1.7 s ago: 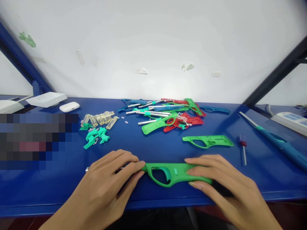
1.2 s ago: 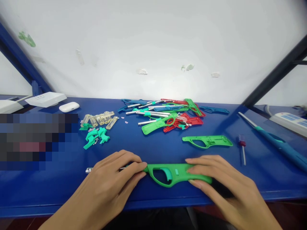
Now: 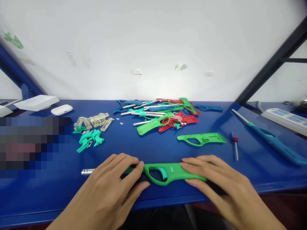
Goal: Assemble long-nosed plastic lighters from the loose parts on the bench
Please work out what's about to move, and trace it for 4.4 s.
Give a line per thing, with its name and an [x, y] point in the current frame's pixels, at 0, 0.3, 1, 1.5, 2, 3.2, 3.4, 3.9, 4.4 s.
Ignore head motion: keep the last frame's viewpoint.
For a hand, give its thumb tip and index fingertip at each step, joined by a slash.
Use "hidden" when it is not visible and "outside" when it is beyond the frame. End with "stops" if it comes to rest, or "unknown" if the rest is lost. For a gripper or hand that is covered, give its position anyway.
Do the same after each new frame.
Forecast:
green long-nosed lighter with metal nozzle: [169, 171] [170, 169] [172, 168] [172, 160] [153, 137] [156, 135] [155, 137] [156, 136] [165, 134]
left hand: [144, 178]/[147, 171] [151, 173]/[161, 166] [148, 172]/[168, 165] [145, 158]/[169, 160] [130, 136]/[150, 135] [145, 139]/[160, 123] [146, 141]/[153, 127] [144, 142]/[158, 137] [145, 148]/[147, 115]
right hand: [190, 182]/[181, 170] [195, 176]/[180, 166] [201, 177]/[180, 165] [188, 170]/[186, 156] [161, 145]/[143, 131] [170, 136]/[163, 121] [178, 137]/[172, 129] [170, 143]/[162, 127] [180, 140]/[164, 124]

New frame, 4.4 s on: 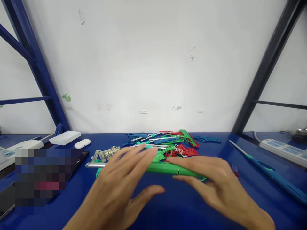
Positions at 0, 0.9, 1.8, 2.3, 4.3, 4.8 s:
green long-nosed lighter with metal nozzle: [168, 169] [178, 165] [177, 173] [159, 174] [157, 159] [161, 159]
left hand: [155, 179]/[156, 155] [139, 169]/[147, 163] [137, 176]/[147, 189] [132, 159]/[146, 158] [182, 185]/[148, 150] [154, 157]/[153, 149]
right hand: [179, 174]/[167, 161] [189, 172]/[179, 161] [187, 177]/[179, 168] [163, 197]/[153, 170] [165, 162]/[153, 155] [165, 153]/[153, 164]

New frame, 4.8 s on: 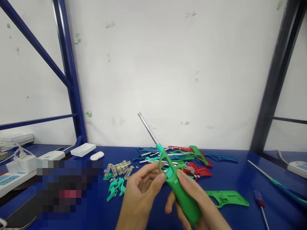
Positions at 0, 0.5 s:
left hand: [168, 173]/[165, 165] [176, 191]/[168, 190]
right hand: [178, 170]/[165, 181] [173, 184]/[164, 195]

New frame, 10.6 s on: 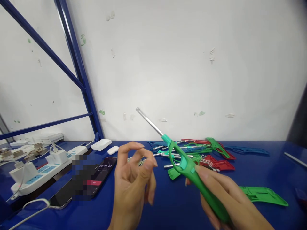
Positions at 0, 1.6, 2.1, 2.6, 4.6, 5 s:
green long-nosed lighter with metal nozzle: [188, 167] [209, 212] hidden hidden [209, 210] [209, 210]
left hand: [152, 155]/[141, 147] [178, 205]/[192, 206] unknown

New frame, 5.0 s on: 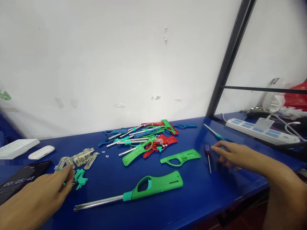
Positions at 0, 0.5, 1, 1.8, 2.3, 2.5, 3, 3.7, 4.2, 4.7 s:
green long-nosed lighter with metal nozzle: [152, 185] [152, 185] [152, 185] [152, 185] [152, 185] [152, 185] [152, 185] [152, 185] [140, 190] [142, 184]
small screwdriver with purple and red handle: [209, 155] [208, 157] hidden [130, 181] [128, 181] [128, 182] [127, 182] [160, 174] [204, 157] [198, 156]
left hand: [68, 173]/[70, 184] [80, 169]/[76, 181] [138, 187]/[143, 192] [145, 190]/[140, 205] [145, 190]/[141, 205] [146, 191]/[142, 206] [148, 192]/[143, 207] [163, 184]/[166, 192] [177, 175]/[181, 179] [174, 175]/[179, 181]
right hand: [209, 145]/[212, 153] [204, 145]/[205, 145] [191, 131]/[189, 123] [150, 163]/[143, 151] [152, 160]/[144, 148] [151, 160]/[143, 149] [152, 161]/[140, 147] [172, 157]/[163, 146] [187, 150]/[180, 142] [181, 150]/[175, 144]

